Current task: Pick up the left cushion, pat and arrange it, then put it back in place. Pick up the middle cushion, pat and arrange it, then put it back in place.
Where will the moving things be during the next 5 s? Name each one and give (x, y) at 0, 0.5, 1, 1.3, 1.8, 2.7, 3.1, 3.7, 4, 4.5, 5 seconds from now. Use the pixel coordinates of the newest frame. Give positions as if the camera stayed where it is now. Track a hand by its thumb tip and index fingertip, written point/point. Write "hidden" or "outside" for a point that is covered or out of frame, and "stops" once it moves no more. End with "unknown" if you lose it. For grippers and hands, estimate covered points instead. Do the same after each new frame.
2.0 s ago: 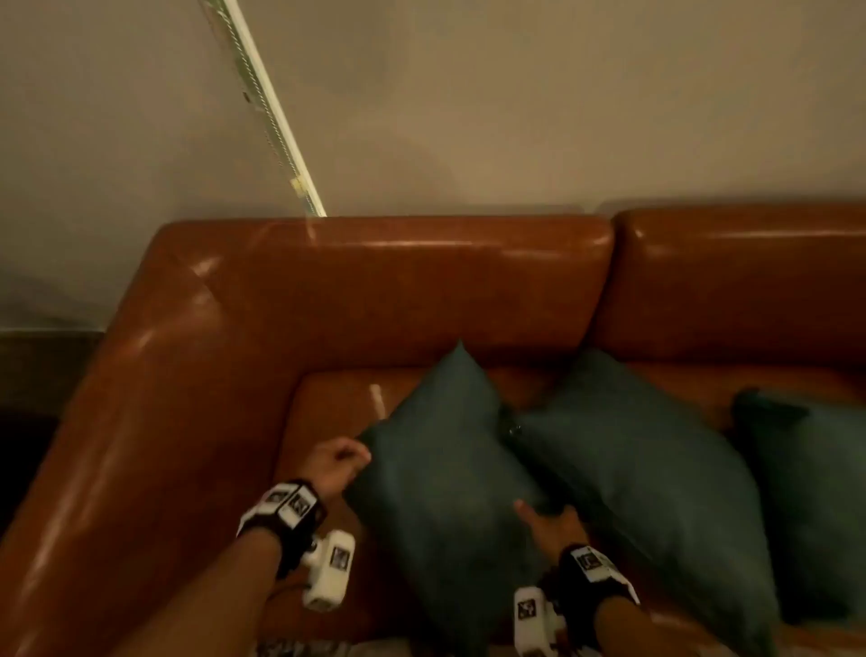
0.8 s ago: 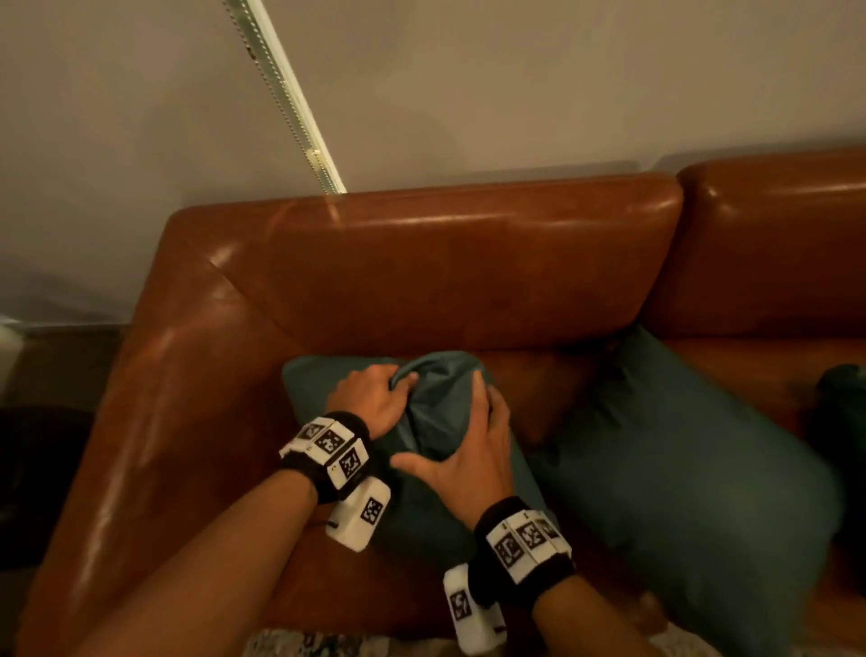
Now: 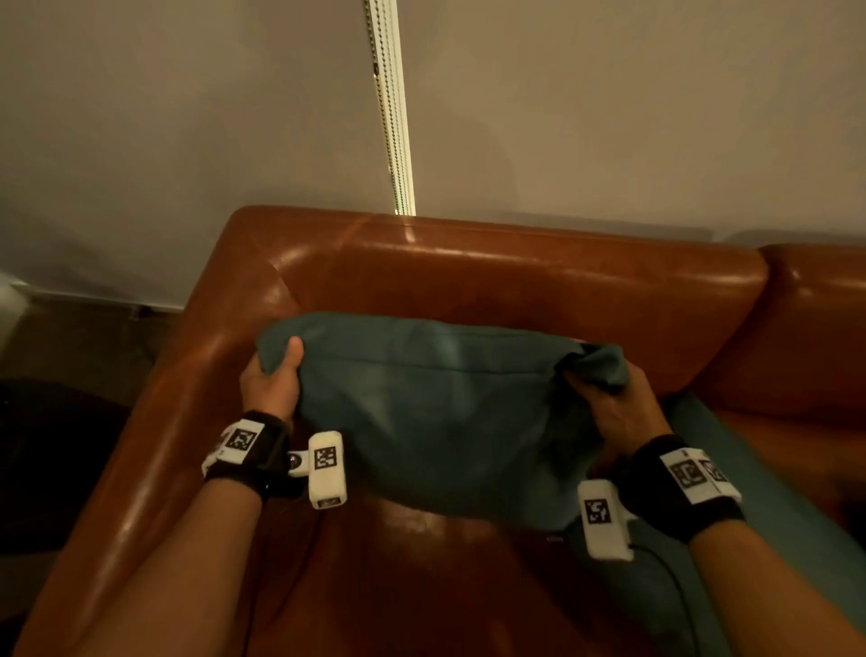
teal cushion: (444, 413) (450, 390) (453, 370) (446, 381) (437, 375) (432, 387) stops
teal cushion: (731, 542) (731, 542) (731, 542) (731, 542) (731, 542) (731, 542) (729, 568) (802, 499) (803, 482) outside (768, 415)
left hand: (299, 337)/(289, 342) (369, 424)/(338, 381) (382, 386)/(348, 356) (386, 435)/(361, 392) (383, 422)/(366, 385) (519, 493)/(496, 486) (653, 527)/(608, 514) (754, 484)/(750, 478) (758, 485)/(739, 470) outside/(763, 367) (727, 440)/(652, 366)
right hand: (564, 371)/(563, 348) (517, 455)/(555, 400) (506, 405)/(551, 375) (505, 440)/(541, 396) (500, 420)/(533, 389) (730, 515)/(748, 501) (805, 564)/(861, 569) (855, 522)/outside outside outside (857, 493)/outside

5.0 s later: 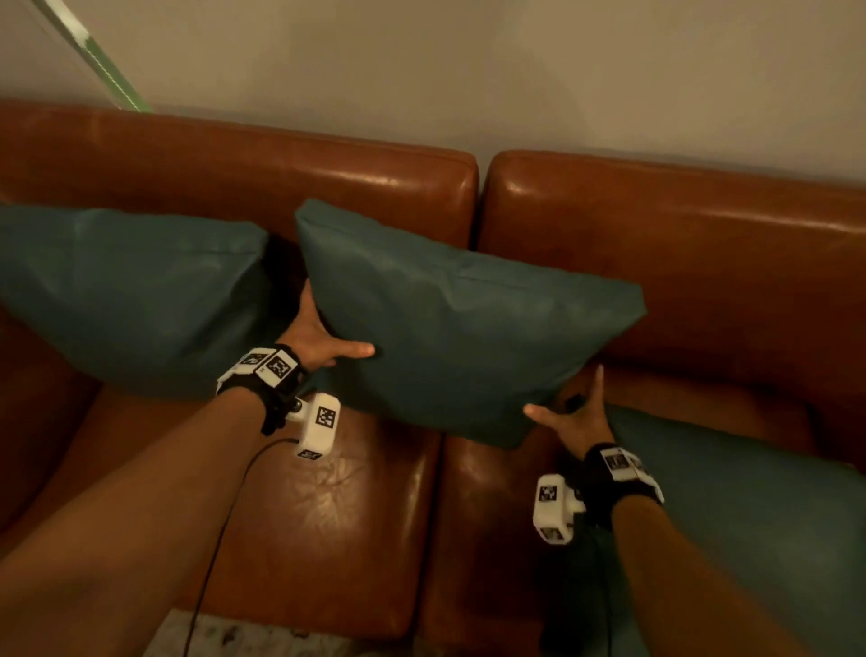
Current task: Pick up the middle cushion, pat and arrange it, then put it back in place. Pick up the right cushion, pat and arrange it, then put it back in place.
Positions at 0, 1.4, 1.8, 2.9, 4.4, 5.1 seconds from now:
teal cushion: (457, 332) (420, 334) stops
teal cushion: (744, 535) (744, 535) (744, 535) (786, 516) (737, 400) (725, 374)
left hand: (373, 347)/(323, 272) (395, 416)/(393, 419) (634, 504)/(599, 473) (693, 472)/(646, 437) (685, 411)/(606, 344) (670, 404)/(608, 344)
right hand: (521, 411)/(596, 365) (552, 449)/(571, 430) (809, 531)/(833, 521) outside outside outside/(854, 385)

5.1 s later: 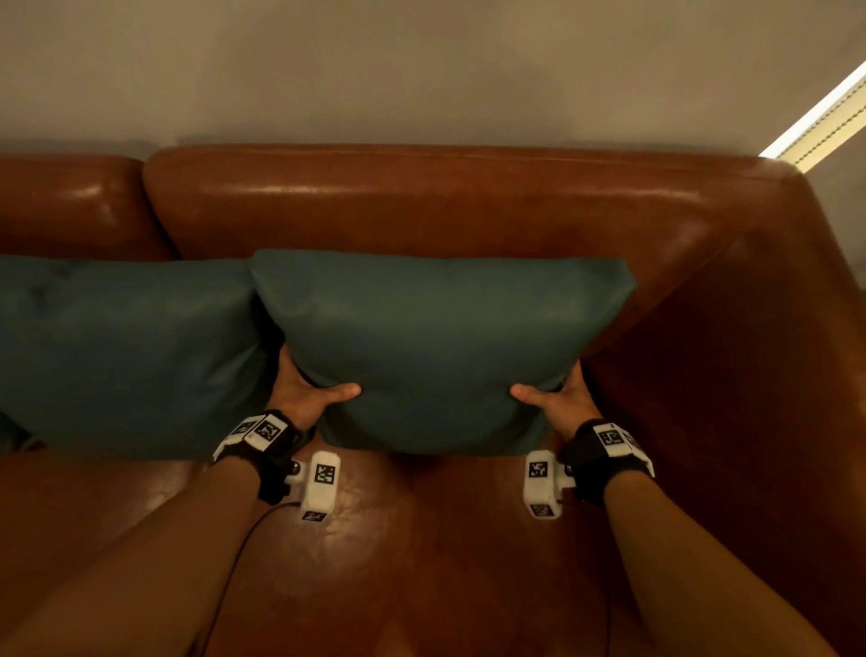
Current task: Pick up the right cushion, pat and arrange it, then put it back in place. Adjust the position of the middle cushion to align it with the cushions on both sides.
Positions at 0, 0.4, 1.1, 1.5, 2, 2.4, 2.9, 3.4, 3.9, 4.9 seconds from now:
teal cushion: (129, 355) (129, 355) (129, 355) (129, 355) (129, 355) (129, 355) (171, 348) (167, 354) (185, 347) (217, 345)
teal cushion: (438, 350) (436, 352) (460, 352) (499, 350) (517, 356) stops
left hand: (357, 392)/(304, 338) (353, 396)/(307, 348) (399, 421)/(358, 364) (442, 413)/(387, 349) (373, 418)/(339, 384) (155, 474)/(154, 464) outside (25, 399)/(11, 357) (44, 383)/(24, 347) outside
right hand: (511, 391)/(545, 343) (507, 382)/(548, 337) (549, 398)/(570, 340) (582, 394)/(606, 347) (544, 470)/(593, 464) (332, 480)/(377, 455) (179, 378)/(285, 334) (157, 389)/(224, 345) (171, 364)/(259, 326) (47, 513)/(109, 501)

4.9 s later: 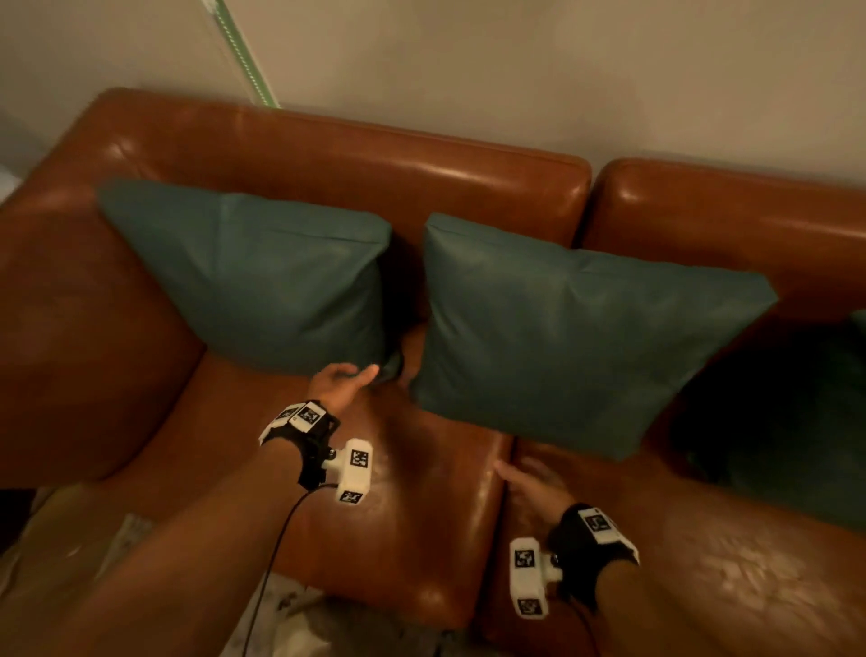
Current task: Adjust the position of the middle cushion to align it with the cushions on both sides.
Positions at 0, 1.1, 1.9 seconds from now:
left hand: (373, 368)/(359, 376) (179, 273)/(176, 253) (178, 277)/(173, 274)
right hand: (487, 461)/(501, 462) (278, 314)/(336, 302) (278, 307)/(358, 293)

